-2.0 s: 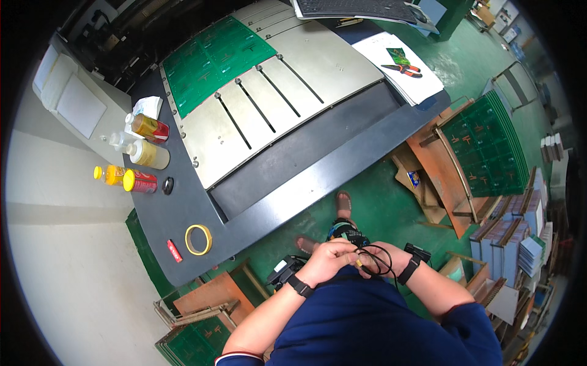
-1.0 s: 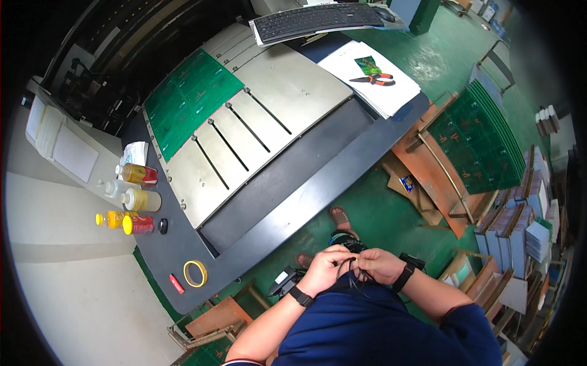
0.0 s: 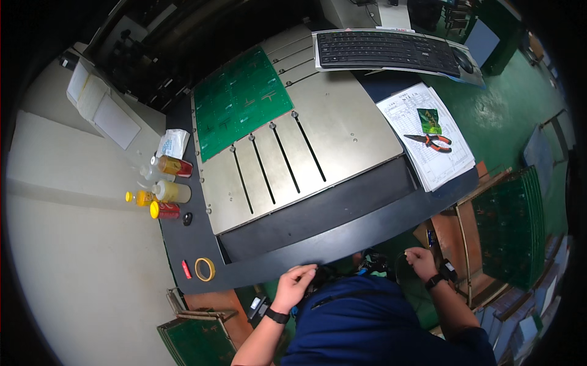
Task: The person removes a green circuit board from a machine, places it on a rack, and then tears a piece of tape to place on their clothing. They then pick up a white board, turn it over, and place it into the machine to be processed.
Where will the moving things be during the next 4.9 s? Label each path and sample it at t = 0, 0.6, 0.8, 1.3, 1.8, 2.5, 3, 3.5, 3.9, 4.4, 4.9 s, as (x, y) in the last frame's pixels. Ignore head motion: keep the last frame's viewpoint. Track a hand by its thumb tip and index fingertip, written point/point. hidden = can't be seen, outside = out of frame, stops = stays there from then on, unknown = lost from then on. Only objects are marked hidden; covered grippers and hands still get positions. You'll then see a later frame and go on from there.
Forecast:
green circuit board: (238, 101) (238, 101) (238, 101) (238, 101) (241, 99) (247, 139) (364, 259) (459, 345) (510, 333) (535, 243) (538, 239)
left hand: (313, 272)/(315, 268) (262, 282)/(262, 277) (237, 273)/(237, 269) (244, 263)/(245, 264) (245, 267)/(244, 269) (236, 258)/(239, 261) (245, 224)/(271, 212) (434, 262)/(438, 242) (532, 230)/(530, 241) (534, 147)/(530, 165) (526, 138)/(523, 155)
right hand: (408, 254)/(406, 254) (407, 243)/(412, 238) (383, 220)/(384, 221) (296, 102)/(298, 101) (299, 100)/(308, 103) (357, 174)/(350, 138) (491, 364)/(493, 350) unknown

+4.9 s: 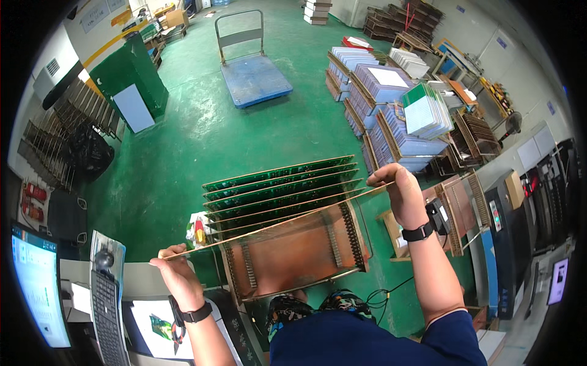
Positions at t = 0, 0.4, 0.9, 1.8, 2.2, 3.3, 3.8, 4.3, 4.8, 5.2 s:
left hand: (149, 263)/(174, 254) (168, 246)/(189, 242) (272, 321)/(270, 320) outside outside outside outside unknown
right hand: (402, 169)/(378, 176) (400, 180)/(383, 186) (364, 227)/(366, 210) (346, 263)/(344, 264) (320, 350)/(315, 352) outside (324, 361)/(320, 359) outside outside outside

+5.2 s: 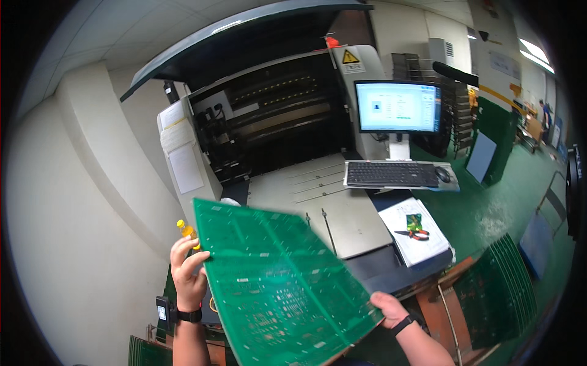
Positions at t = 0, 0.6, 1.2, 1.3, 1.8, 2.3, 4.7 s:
green circuit board: (280, 284) (288, 201) (281, 198) (283, 197) stops
left hand: (217, 270)/(206, 258) (271, 311)/(268, 310) (271, 310)/(268, 309) (271, 311)/(268, 310) (266, 311)/(265, 312) (310, 296)/(309, 298) (413, 274)/(400, 258)
right hand: (372, 296)/(369, 300) (333, 206)/(333, 209) (325, 222)/(324, 214) (324, 222)/(322, 215) (327, 237)/(325, 229) (408, 259)/(408, 253) (420, 252)/(422, 243)

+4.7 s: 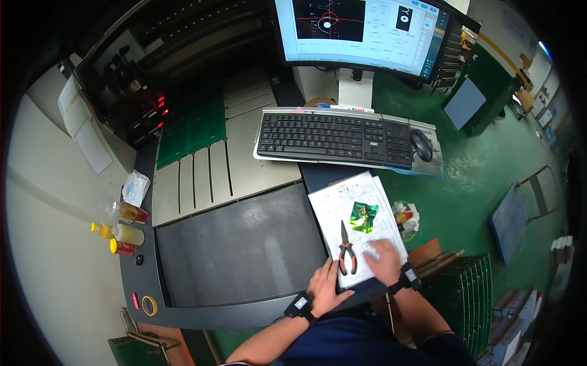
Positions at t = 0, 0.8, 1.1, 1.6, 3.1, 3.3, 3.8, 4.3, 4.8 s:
left hand: (349, 287)/(336, 263) (299, 285)/(305, 279) outside/(195, 364) outside outside outside outside stops
right hand: (366, 256)/(371, 242) (386, 257)/(384, 250) (305, 334)/(300, 330) (332, 308)/(328, 306) unknown

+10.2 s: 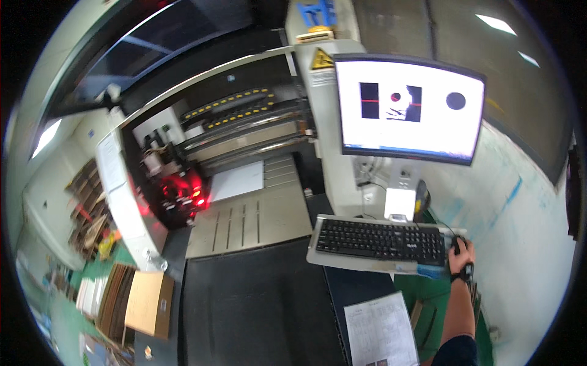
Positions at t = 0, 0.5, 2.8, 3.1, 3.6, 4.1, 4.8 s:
black computer mouse: (458, 245) (461, 251) (462, 256) (462, 256) (462, 256) hidden hidden
right hand: (457, 250)/(462, 240) (445, 263)/(450, 249) outside outside outside outside outside

